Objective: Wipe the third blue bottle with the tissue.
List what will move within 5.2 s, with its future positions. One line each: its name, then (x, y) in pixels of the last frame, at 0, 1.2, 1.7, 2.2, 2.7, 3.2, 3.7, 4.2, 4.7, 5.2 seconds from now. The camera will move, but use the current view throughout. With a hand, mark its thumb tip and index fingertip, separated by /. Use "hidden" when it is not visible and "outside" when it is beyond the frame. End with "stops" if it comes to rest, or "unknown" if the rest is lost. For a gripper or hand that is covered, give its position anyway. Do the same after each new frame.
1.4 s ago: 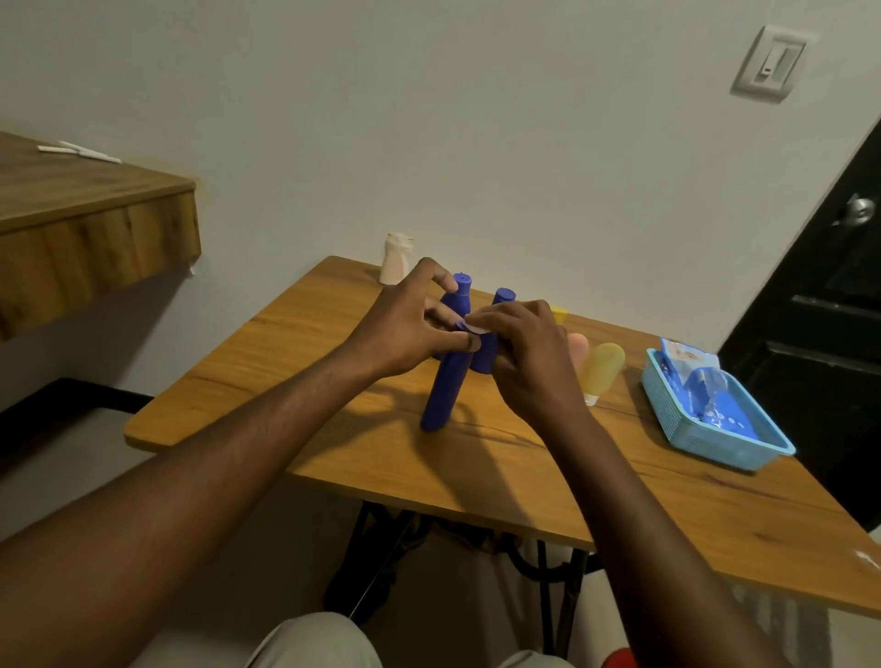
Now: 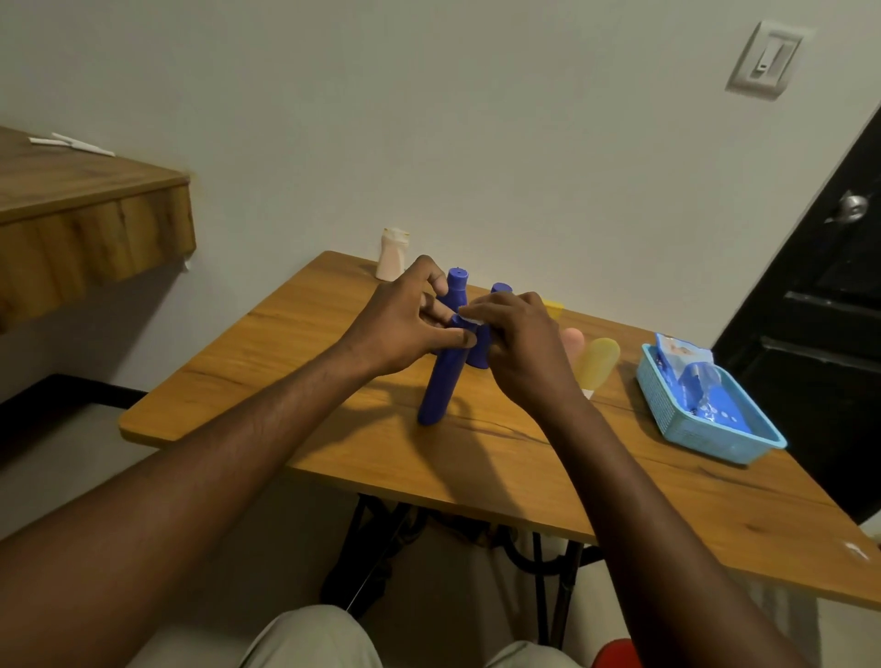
blue plastic bottle: (445, 375) (442, 374) (444, 374) (443, 374) (440, 372) (434, 368) (436, 361) stops
white tissue: (469, 320) (472, 321) (472, 339) (470, 349) (464, 352) (452, 354) (446, 362) (430, 407) (418, 408) (422, 412)
left hand: (473, 336)/(446, 293) (468, 333)/(436, 300) (470, 332)/(469, 309) (472, 325)/(464, 315) (478, 321)/(450, 318) (490, 315)/(445, 308) (482, 315)/(444, 308) stops
right hand: (483, 330)/(462, 307) (489, 327)/(463, 307) (480, 348)/(469, 326) (469, 341)/(467, 338) (463, 353)/(457, 339) (450, 365)/(449, 349) (449, 386)/(446, 364) (430, 424)/(424, 399) (416, 420)/(414, 399) (418, 423)/(422, 403)

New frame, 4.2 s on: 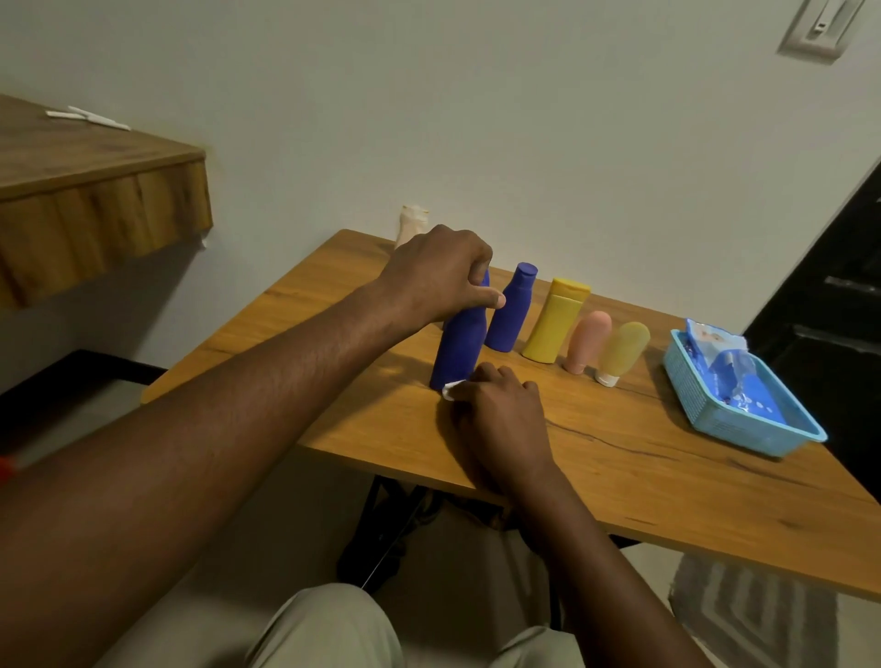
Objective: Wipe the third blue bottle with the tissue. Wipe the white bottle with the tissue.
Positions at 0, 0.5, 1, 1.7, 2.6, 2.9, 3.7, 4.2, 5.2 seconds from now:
blue plastic bottle: (461, 340) (462, 339) (462, 340) (463, 343) (464, 341) (459, 342) (423, 275) (423, 273) (426, 269)
white tissue: (452, 390) (439, 391) (443, 396) (478, 385) (468, 388) (483, 337) (472, 309) (464, 297) (451, 181)
left hand: (507, 294)/(468, 284) (505, 296)/(470, 286) (507, 297)/(472, 287) (507, 297)/(472, 291) (499, 291)/(474, 296) (497, 297)/(475, 294) (439, 237)/(429, 227) (441, 238)/(430, 230) (402, 188)/(400, 183)
right hand: (452, 407)/(445, 382) (438, 404)/(436, 381) (440, 406)/(444, 387) (484, 373)/(485, 354) (478, 378)/(469, 368) (495, 327)/(493, 308) (480, 304)/(483, 288) (473, 292)/(476, 276) (464, 180)/(450, 167)

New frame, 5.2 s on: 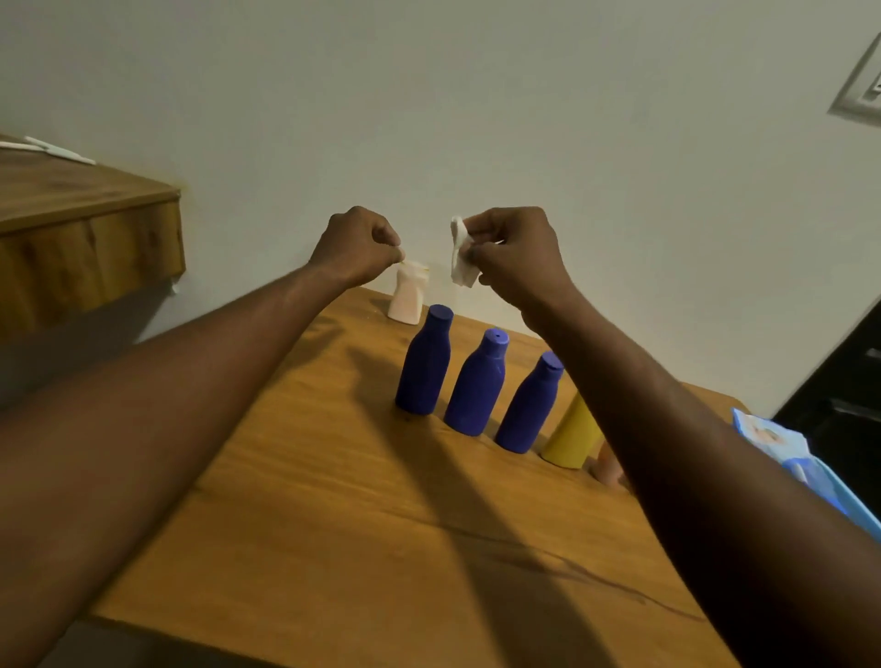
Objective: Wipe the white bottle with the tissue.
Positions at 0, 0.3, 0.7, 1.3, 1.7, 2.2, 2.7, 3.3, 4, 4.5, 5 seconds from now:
white tissue: (463, 253) (453, 252) (444, 262) (469, 258) (472, 440) (504, 521) (486, 560) (516, 578) (513, 506) (511, 512) (515, 542)
white plastic bottle: (409, 292) (407, 292) (407, 290) (365, 285) (401, 453) (472, 577) (475, 599) (480, 620) (480, 619) (471, 621) (467, 615)
left hand: (400, 250)/(398, 244) (413, 268)/(403, 248) (418, 280)/(410, 259) (385, 239)/(367, 227) (431, 383)/(421, 358) (479, 501)/(478, 457) (496, 511)/(497, 478) (502, 534)/(501, 496) (504, 538)/(505, 507) (503, 532)/(502, 494) (500, 529)/(496, 489)
right hand: (479, 252)/(461, 236) (463, 238)/(451, 224) (452, 249)/(441, 235) (485, 240)/(465, 225) (488, 441)/(469, 424) (510, 542)/(507, 514) (476, 616)/(474, 562) (521, 602)/(519, 569) (499, 562)/(503, 512) (514, 556)/(525, 477) (503, 579)/(509, 514)

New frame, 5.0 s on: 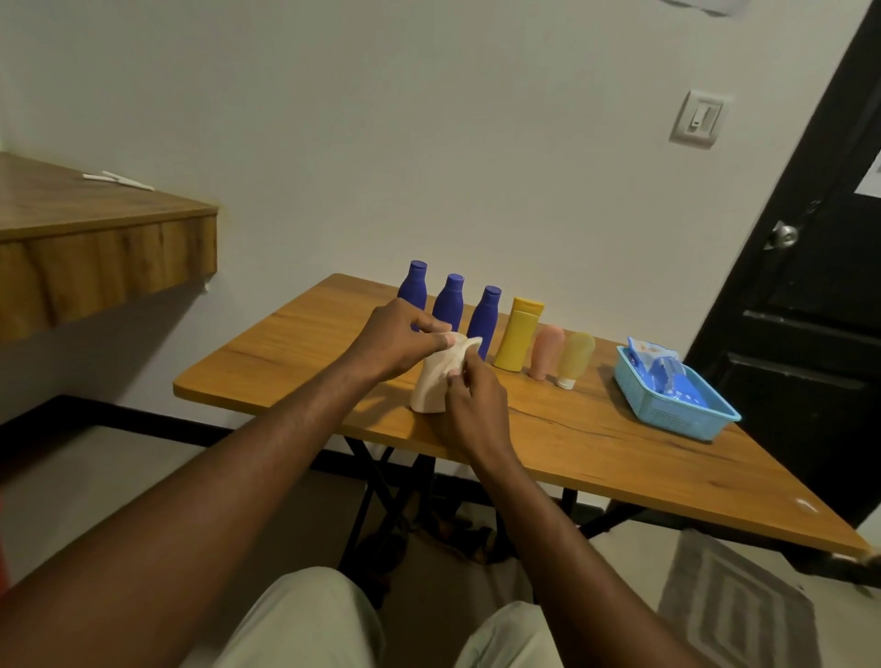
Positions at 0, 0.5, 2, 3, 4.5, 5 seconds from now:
white tissue: (463, 353) (452, 381) (421, 412) (474, 334) (460, 346) (453, 379)
right hand: (456, 367)/(460, 344) (432, 409)/(438, 384) (432, 426)/(415, 400) (479, 336)/(476, 326) (477, 319)/(450, 321) (475, 336)/(442, 363)

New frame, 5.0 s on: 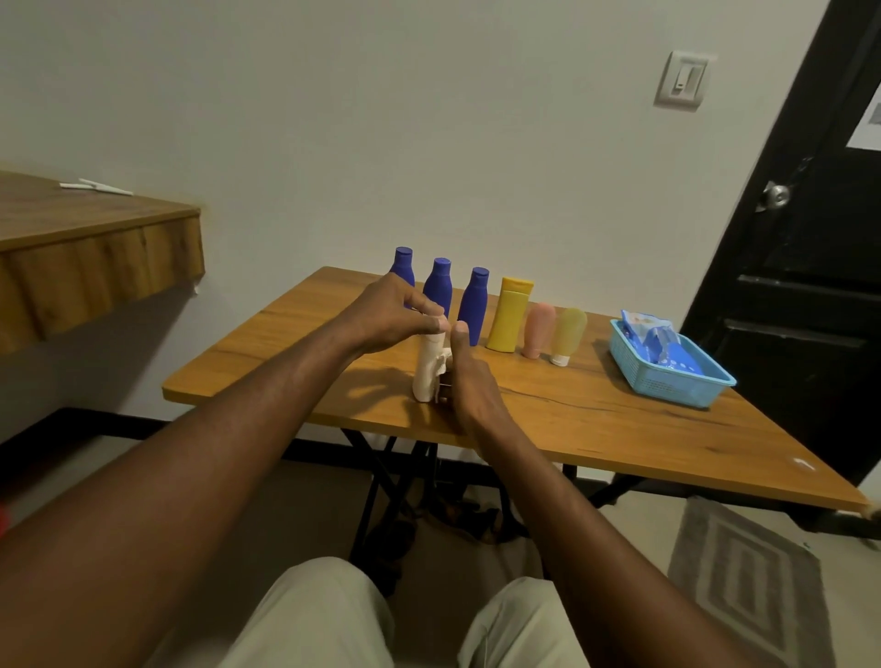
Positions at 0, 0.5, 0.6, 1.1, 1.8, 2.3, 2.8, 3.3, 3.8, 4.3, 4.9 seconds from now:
white tissue: (443, 362) (450, 328) (446, 323) (439, 317) (419, 304) (453, 331) (447, 339) (431, 360) (424, 387) (428, 372) (384, 254)
white plastic bottle: (429, 362) (430, 361) (429, 360) (430, 360) (427, 359) (428, 360) (430, 360) (421, 361) (419, 354) (411, 345) (349, 278)
left hand: (445, 325)/(447, 319) (444, 328)/(448, 316) (444, 326)/(445, 313) (442, 323)/(429, 282) (439, 323)/(425, 281) (445, 326)/(429, 291) (446, 325)/(441, 316) (448, 325)/(438, 319) (451, 326)/(421, 315) (424, 323)/(407, 309) (354, 254)/(347, 240)
right hand: (461, 317)/(432, 347) (469, 314)/(438, 322) (469, 312)/(438, 320) (456, 296)/(431, 334) (431, 286)/(418, 320) (464, 325)/(437, 328) (457, 318)/(442, 331) (456, 335)/(426, 352) (429, 383)/(425, 389) (433, 362)/(434, 352) (394, 245)/(382, 236)

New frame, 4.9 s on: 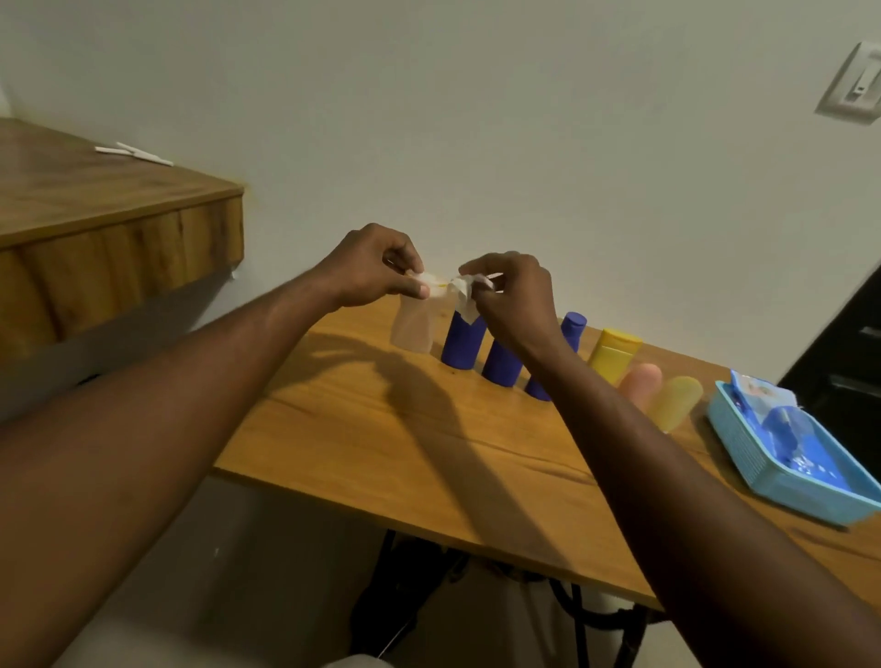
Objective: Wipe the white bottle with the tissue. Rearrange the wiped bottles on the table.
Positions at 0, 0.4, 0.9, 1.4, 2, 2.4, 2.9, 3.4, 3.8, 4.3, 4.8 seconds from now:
white tissue: (465, 295) (443, 282) (447, 288) (474, 273) (573, 329) (604, 436) (604, 470) stops
pale yellow squeeze tube: (673, 405) (673, 405) (673, 405) (673, 405) (673, 405) (673, 405) (673, 405) (673, 405) (670, 408) (696, 367) (657, 321)
left hand: (426, 290)/(419, 269) (417, 287)/(412, 271) (420, 294)/(420, 276) (427, 272)/(443, 247) (574, 328)/(571, 308) (604, 430)/(614, 414) (587, 468)/(605, 460) (701, 398)/(709, 372) (681, 402)/(692, 368) (710, 348)/(709, 334) (679, 299)/(682, 300)
right hand: (480, 286)/(465, 272) (456, 268)/(443, 256) (464, 275)/(449, 262) (495, 269)/(475, 248) (595, 313)/(571, 314) (617, 424)/(611, 413) (630, 485)/(624, 463) (729, 390)/(722, 371) (689, 387)/(687, 374) (721, 345)/(712, 341) (679, 300)/(670, 299)

